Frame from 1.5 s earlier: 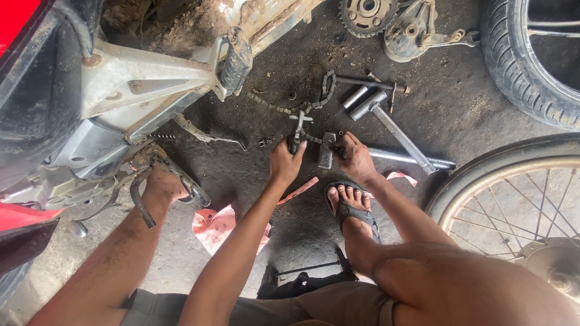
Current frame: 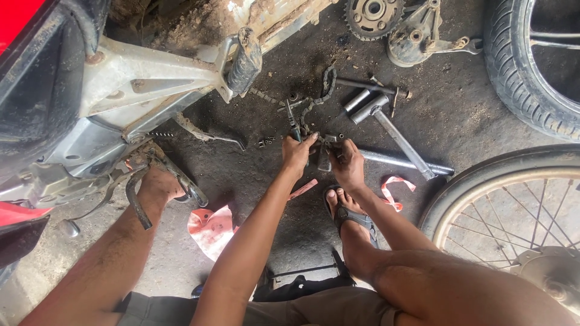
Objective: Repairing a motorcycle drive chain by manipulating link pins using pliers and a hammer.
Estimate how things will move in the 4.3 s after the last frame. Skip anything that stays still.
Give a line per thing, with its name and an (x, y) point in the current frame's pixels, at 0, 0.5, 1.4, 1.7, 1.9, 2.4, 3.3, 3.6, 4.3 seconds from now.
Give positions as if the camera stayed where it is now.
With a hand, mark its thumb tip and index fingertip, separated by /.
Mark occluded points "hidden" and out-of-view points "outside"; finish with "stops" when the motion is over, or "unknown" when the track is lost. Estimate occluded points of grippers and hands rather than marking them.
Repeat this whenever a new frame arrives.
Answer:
T-handle chain breaker tool: (294, 125) (295, 125) (301, 102) (286, 108) (284, 123) (282, 107) (278, 80) (264, 97) (287, 102)
greasy motorcycle drive chain: (313, 102) (315, 102) (317, 100) (317, 106) (324, 115) (346, 103) (325, 72) (308, 93) (311, 97)
left hand: (315, 136)/(307, 138) (312, 140)/(300, 145) (312, 121)/(296, 123) (309, 125)/(300, 124) (314, 133)/(307, 133) (311, 117)/(311, 108) (288, 104)/(281, 96) (276, 113)/(266, 112) (279, 124)/(266, 105)
right hand: (330, 153)/(334, 149) (328, 152)/(333, 146) (327, 150)/(331, 145) (336, 148)/(338, 141) (332, 155)/(333, 144) (355, 168)/(364, 172) (338, 138)/(339, 148) (340, 148)/(345, 150) (335, 145)/(338, 149)

